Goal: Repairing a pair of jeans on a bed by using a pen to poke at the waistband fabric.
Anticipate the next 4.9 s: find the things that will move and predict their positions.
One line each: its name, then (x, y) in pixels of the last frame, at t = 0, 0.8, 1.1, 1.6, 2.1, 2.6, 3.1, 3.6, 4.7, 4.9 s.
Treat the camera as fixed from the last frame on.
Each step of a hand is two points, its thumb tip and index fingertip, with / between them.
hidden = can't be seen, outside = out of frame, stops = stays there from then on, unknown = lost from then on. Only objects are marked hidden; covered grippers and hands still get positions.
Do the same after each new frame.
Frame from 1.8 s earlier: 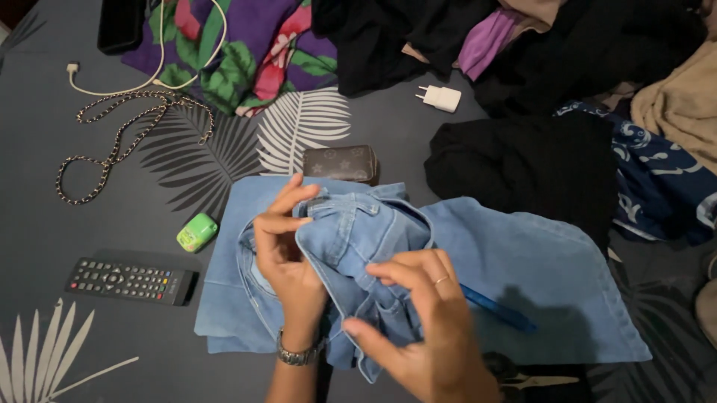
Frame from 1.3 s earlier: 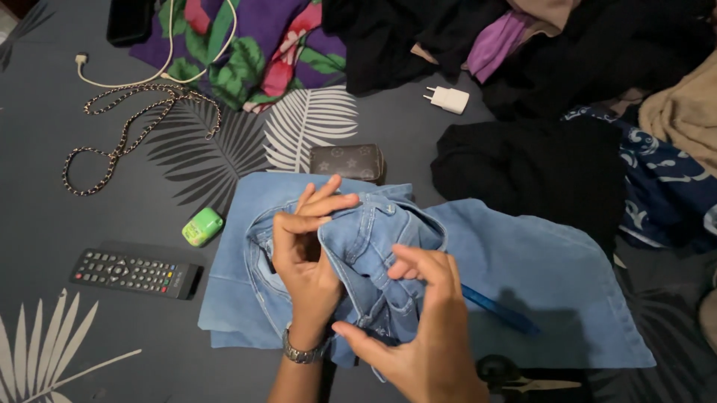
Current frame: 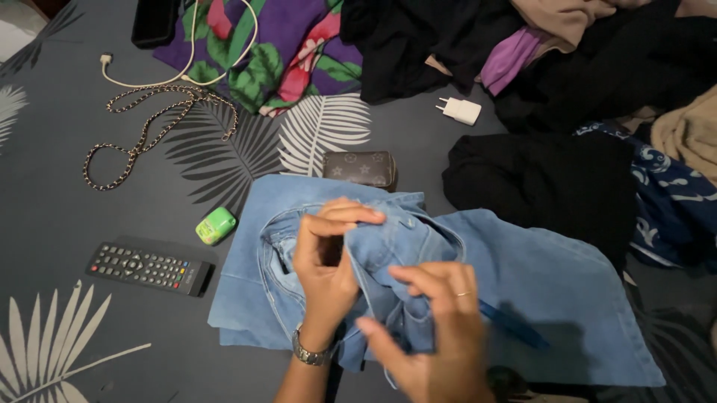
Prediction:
light blue jeans: (398, 280) (405, 283) (408, 283) (409, 284) (411, 269) (418, 271) (420, 271) (423, 272) (424, 279) (424, 279)
left hand: (363, 228)/(343, 231) (398, 249)/(393, 250) (400, 249)/(391, 260) (426, 310)/(405, 271) (419, 300)/(403, 272) (414, 278)/(406, 269) (419, 276)/(410, 271) (425, 285)/(416, 270) (420, 272)/(418, 275) (421, 272)/(417, 274)
right hand: (368, 321)/(396, 273) (470, 264)/(458, 264) (466, 257)/(456, 264) (469, 259)/(458, 262) (460, 260)/(449, 258) (419, 314)/(428, 286) (428, 302)/(429, 278) (436, 292)/(436, 276) (434, 295)/(432, 280) (435, 295)/(431, 280)

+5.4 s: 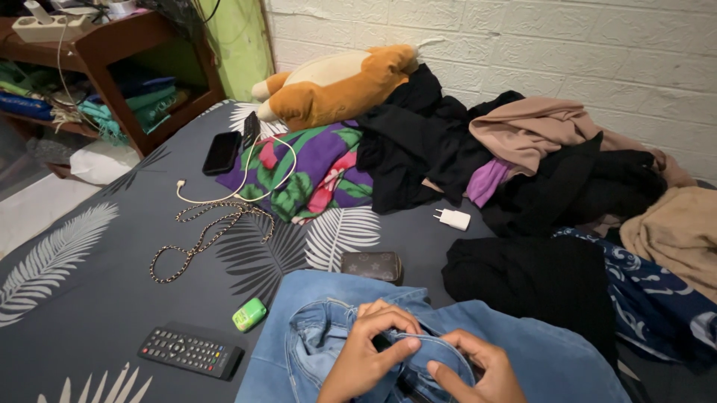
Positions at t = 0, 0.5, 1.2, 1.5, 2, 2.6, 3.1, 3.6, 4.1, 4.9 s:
light blue jeans: (423, 347) (422, 347) (423, 346) (422, 347) (423, 346) (422, 346) (422, 347) (416, 345) (398, 349) (397, 352)
black remote control: (190, 353) (190, 353) (190, 353) (190, 353) (190, 353) (190, 353) (190, 353) (190, 353) (190, 353) (203, 297)
left hand: (419, 346)/(413, 338) (415, 336)/(420, 337) (419, 344)/(420, 340) (418, 342)/(417, 337) (414, 344)/(413, 338) (415, 343)/(414, 337) (411, 331)/(413, 335) (396, 320)/(404, 321) (270, 292)/(252, 280) (209, 301)/(203, 289)

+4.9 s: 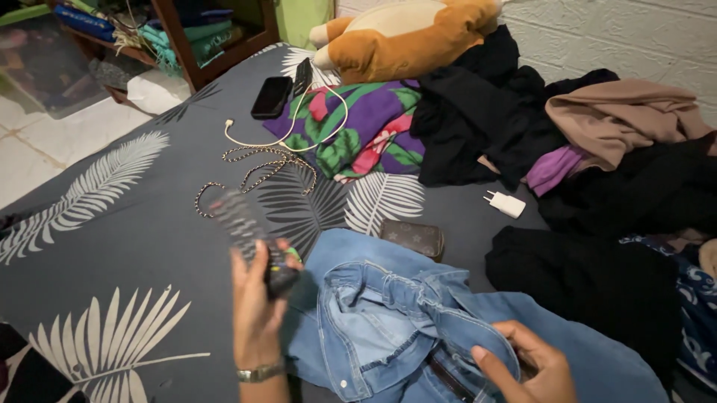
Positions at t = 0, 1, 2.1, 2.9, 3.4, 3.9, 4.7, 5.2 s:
light blue jeans: (437, 330) (444, 319) (436, 317) (428, 301) (428, 302) stops
black remote control: (253, 241) (337, 260) (325, 262) (328, 273) (324, 273) (320, 272) (244, 272) (232, 285)
left hand: (260, 246)/(254, 233) (333, 300)/(342, 236) (303, 251)/(348, 255) (310, 251)/(345, 246) (305, 251)/(339, 246) (300, 252)/(335, 248) (236, 263)/(230, 266) (234, 278)/(217, 265)
right hand: (478, 348)/(483, 337) (476, 342)/(480, 332) (472, 337)/(479, 330) (468, 331)/(476, 319) (467, 331)/(475, 318) (466, 329)/(475, 320) stops

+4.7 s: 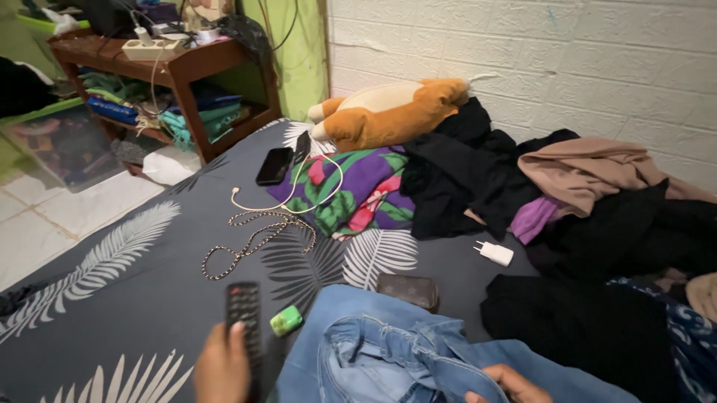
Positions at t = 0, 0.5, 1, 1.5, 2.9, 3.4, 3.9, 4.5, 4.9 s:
light blue jeans: (426, 358) (425, 362) (428, 360) (438, 371) (454, 384) (454, 388) (453, 390) (447, 387) (448, 394)
black remote control: (244, 334) (231, 348) (225, 363) stops
left hand: (237, 324)/(230, 328) (233, 341)/(218, 328) (442, 369)/(444, 350) (459, 386)/(449, 368) (446, 354)/(444, 347) (426, 338)/(425, 333) (425, 340)/(425, 331) (455, 360)/(450, 349) (455, 383)/(450, 364)
right hand: (465, 388)/(475, 377) (464, 389)/(472, 377) (469, 393)/(474, 382) (480, 389)/(484, 380) (507, 385)/(501, 377) outside/(501, 390) (525, 388)/(520, 378) (479, 393)/(479, 382) (491, 386)/(484, 383)

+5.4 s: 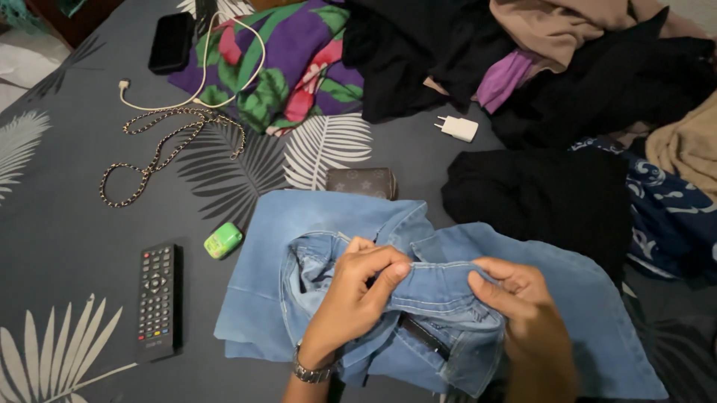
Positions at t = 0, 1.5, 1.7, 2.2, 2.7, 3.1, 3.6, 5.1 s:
left hand: (409, 268)/(404, 271) (374, 301)/(381, 268) (379, 305)/(389, 269) (402, 302)/(403, 271) (404, 310)/(406, 276) (406, 293)/(407, 271) (405, 305)/(407, 273) (435, 294)/(429, 280)
right hand: (473, 278)/(453, 275) (496, 282)/(491, 258) (490, 282)/(484, 256) (484, 278)/(478, 253) (482, 279)/(475, 255) (482, 278)/(475, 256) (481, 279)/(474, 257) (467, 286)/(463, 267)

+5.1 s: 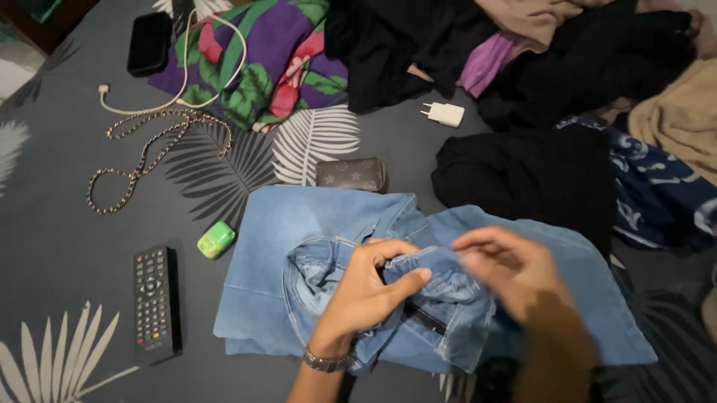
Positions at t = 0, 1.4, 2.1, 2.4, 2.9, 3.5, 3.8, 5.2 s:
left hand: (428, 278)/(422, 264) (428, 242)/(423, 241) (425, 254)/(420, 240) (426, 259)/(410, 225) (426, 257)/(412, 232) (421, 252)/(410, 233) stops
right hand: (459, 268)/(455, 250) (467, 276)/(453, 242) (454, 275)/(446, 241) (457, 277)/(448, 236) (458, 274)/(451, 230) (464, 269)/(476, 208) stops

